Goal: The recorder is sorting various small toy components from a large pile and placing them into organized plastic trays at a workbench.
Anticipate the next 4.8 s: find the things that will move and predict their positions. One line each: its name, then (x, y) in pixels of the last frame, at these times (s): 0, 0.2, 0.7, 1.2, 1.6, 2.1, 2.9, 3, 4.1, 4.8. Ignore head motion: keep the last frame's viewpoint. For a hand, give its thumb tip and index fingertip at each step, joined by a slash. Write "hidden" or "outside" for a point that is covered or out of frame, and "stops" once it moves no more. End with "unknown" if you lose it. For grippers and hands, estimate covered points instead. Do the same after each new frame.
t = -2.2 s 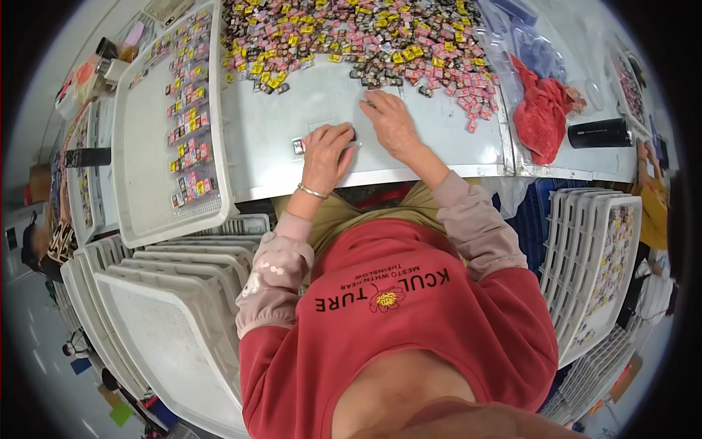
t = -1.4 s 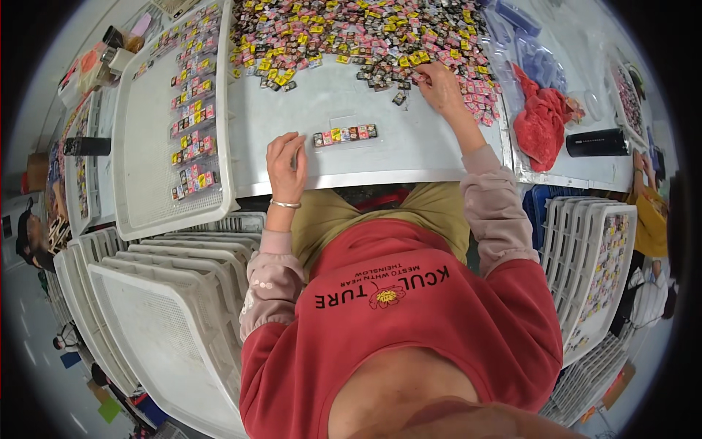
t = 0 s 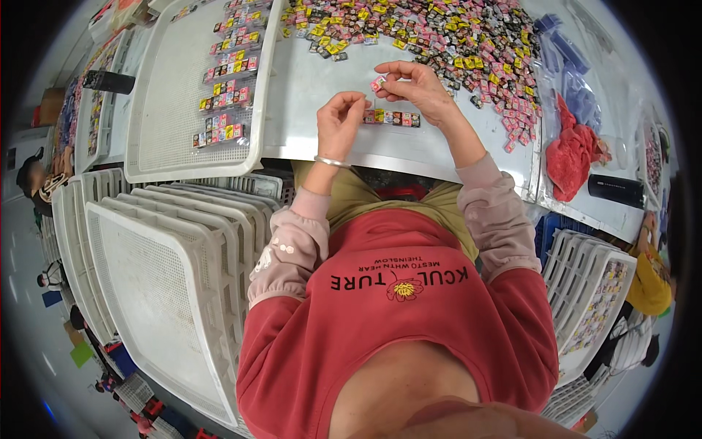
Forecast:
small pink toy tile: (378, 85) (380, 84) (383, 95) (380, 100) stops
small pale blue toy tile: hidden hidden hidden hidden hidden (449, 60) (384, 91) (382, 86) (387, 95) (386, 91)
left hand: (363, 100)/(365, 97) (367, 94)/(371, 90) (373, 129)/(370, 110) (381, 134)/(378, 114) (380, 132)/(380, 112) (371, 128)/(371, 107) (385, 96)/(383, 85) (379, 90)/(375, 82) (378, 101)/(378, 95) (367, 92)/(381, 93)
right hand: (382, 83)/(377, 76) (385, 84)/(379, 76) (388, 93)/(383, 87) (377, 106)/(376, 106) (461, 53)/(460, 45) (449, 63)/(445, 50) (390, 97)/(382, 86) (387, 97)/(380, 84) (393, 87)/(386, 83) (401, 83)/(390, 76)

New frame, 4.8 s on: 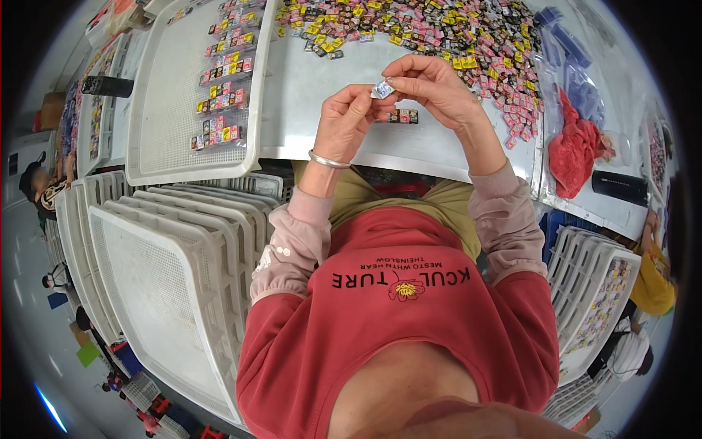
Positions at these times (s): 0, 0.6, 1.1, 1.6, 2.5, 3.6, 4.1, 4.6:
left hand: (362, 91)/(377, 91) (362, 88)/(374, 91) (377, 88)/(378, 86) (366, 88)/(365, 85) (381, 131)/(382, 110) (375, 97)/(375, 86) (374, 93)/(376, 81) (384, 127)/(396, 103)
right hand: (396, 80)/(385, 74) (394, 76)/(388, 69) (389, 91)/(385, 80) (395, 93)/(387, 82) (388, 104)/(388, 102) (391, 123)/(385, 114) (393, 122)/(388, 115) (460, 67)/(456, 50)

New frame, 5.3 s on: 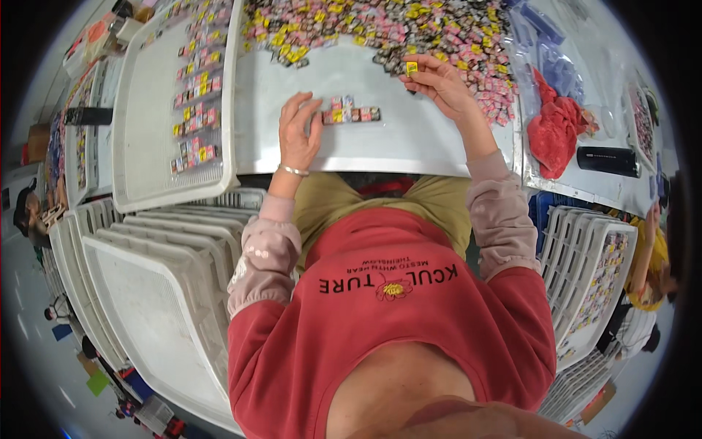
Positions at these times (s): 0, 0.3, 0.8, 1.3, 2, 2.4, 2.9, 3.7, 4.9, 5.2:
clear plastic blister tray: (350, 113) (350, 113) (350, 113) (350, 113) (338, 107) (336, 80) (209, 13) (150, 42) hidden hidden
small yellow toy tile: (411, 68) (367, 96) (356, 102) (356, 101) (350, 95) (356, 72) hidden hidden hidden hidden
left hand: (315, 115)/(318, 102) (331, 122)/(328, 102) (358, 131)/(349, 99) (338, 114)/(331, 85) (310, 108)/(306, 93) (312, 76)/(315, 72) (198, 21)/(205, 11) (141, 50)/(139, 52) (138, 25)/(137, 22) outside
right hand: (411, 71)/(404, 61) (364, 93)/(368, 89) (369, 108)/(361, 100) (390, 111)/(387, 80) (360, 116)/(350, 79) (366, 93)/(360, 66) (276, 8)/outside (303, 125)/(293, 115) (284, 112)/(283, 108) (460, 51)/(462, 42)

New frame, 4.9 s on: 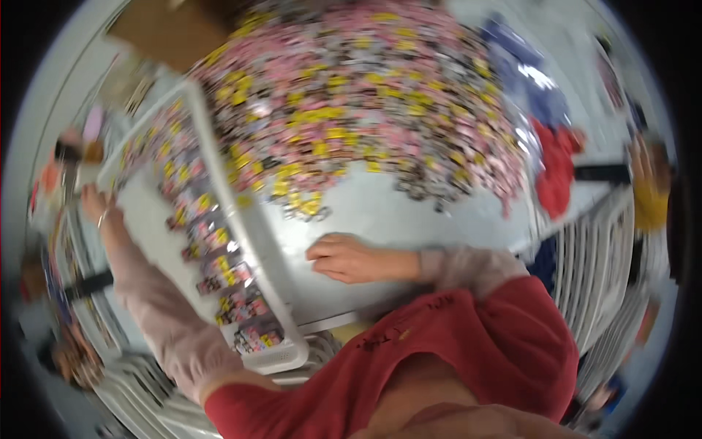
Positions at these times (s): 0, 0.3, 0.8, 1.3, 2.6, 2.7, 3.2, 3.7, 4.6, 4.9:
clear plastic blister tray: hidden hidden hidden (497, 100) (390, 259) stops
small black toy tile: hidden (439, 207) (439, 207) (439, 207) (436, 208) (437, 210) (436, 243) (416, 258) (385, 307) (385, 307)
left hand: (81, 198)/(78, 192) (147, 160)/(147, 134) (381, 230)/(381, 214) (389, 256)/(393, 249) (389, 273)/(373, 260) (390, 276)/(368, 262) (375, 280)/(357, 272) (377, 280)/(364, 276) (374, 280)/(366, 275) (377, 278)/(374, 269)
right hand: (320, 277)/(317, 273) (463, 140)/(463, 128) (510, 135)/(509, 134) (494, 115)/(496, 112) (425, 203)/(426, 189) (425, 203)/(425, 189) (412, 225)/(411, 215) (381, 236)/(374, 227) (362, 242)/(358, 239) (302, 212)/(289, 206)

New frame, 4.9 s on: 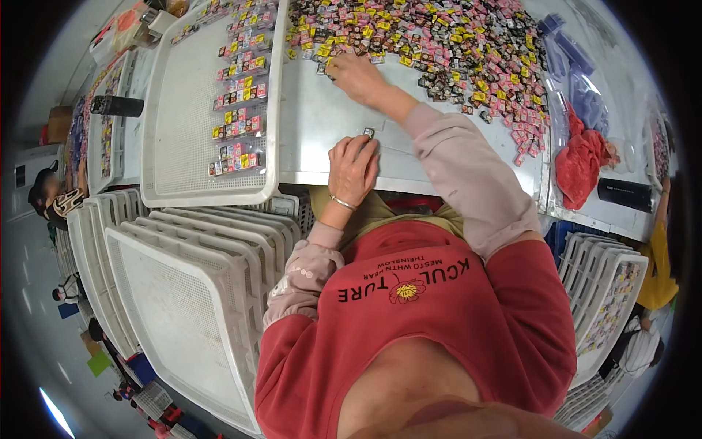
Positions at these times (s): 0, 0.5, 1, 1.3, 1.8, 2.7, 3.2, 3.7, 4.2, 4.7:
small pink toy tile: hidden (357, 68) (362, 91) (366, 107) (372, 136) hidden hidden (369, 139) stops
small yellow toy tile: hidden hidden hidden (372, 84) (372, 84) (391, 120) (382, 137) stops
small dark brown toy tile: hidden hidden hidden (374, 74) (374, 74) (374, 74) (374, 74) (394, 73) (397, 106) (390, 137)
bunch of yellow and black tiles: (332, 68) (364, 94) stops
left hand: (375, 158)/(376, 142) (377, 159)/(376, 146) (379, 160)/(371, 143) (378, 158)/(373, 143) (374, 156)/(371, 144) (375, 152)/(374, 134) (373, 152)/(377, 137) (358, 149)/(361, 134) (361, 147)/(364, 134) (379, 154)/(379, 138)
right hand: (339, 76)/(331, 67) (363, 57)/(361, 53) (356, 71)/(361, 61) (382, 125)/(380, 111) (379, 137)/(373, 133) (387, 122)/(387, 114) (385, 139)/(386, 132) (396, 74)/(389, 66) (401, 110)/(395, 103) (399, 133)/(395, 129)

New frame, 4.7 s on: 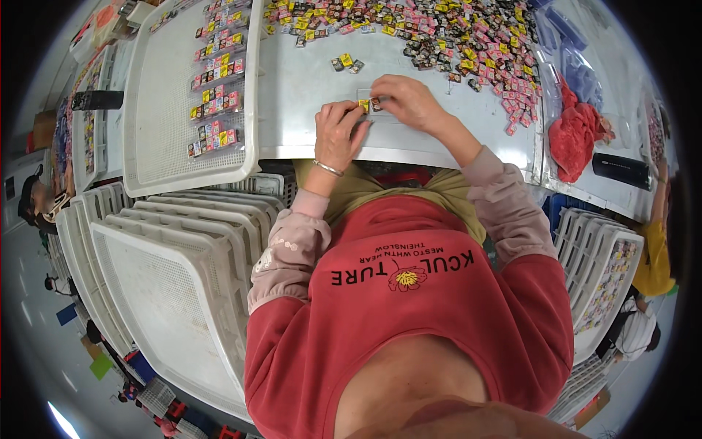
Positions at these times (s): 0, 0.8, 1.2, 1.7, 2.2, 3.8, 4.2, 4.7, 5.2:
small pale blue toy tile: hidden hidden hidden hidden hidden (394, 99) (376, 105) (379, 103) hidden
small dark brown toy tile: hidden hidden (453, 77) (446, 82) (446, 82) (446, 82) (446, 82) (442, 82) (391, 106)
left hand: (365, 124)/(364, 107) (370, 122)/(363, 102) (374, 120)/(368, 97) (343, 120)/(337, 103) (343, 120)/(339, 106) (373, 122)/(364, 90) (371, 121)/(371, 102) (370, 118)/(358, 91) (381, 120)/(382, 102)
right hand: (385, 102)/(381, 97) (384, 105)/(379, 99) (457, 82)/(455, 72) (429, 24)/(432, 17) (463, 17)/(463, 9) (390, 95)/(389, 90) (381, 103)/(381, 100) (444, 85)/(437, 73) (394, 100)/(391, 92)

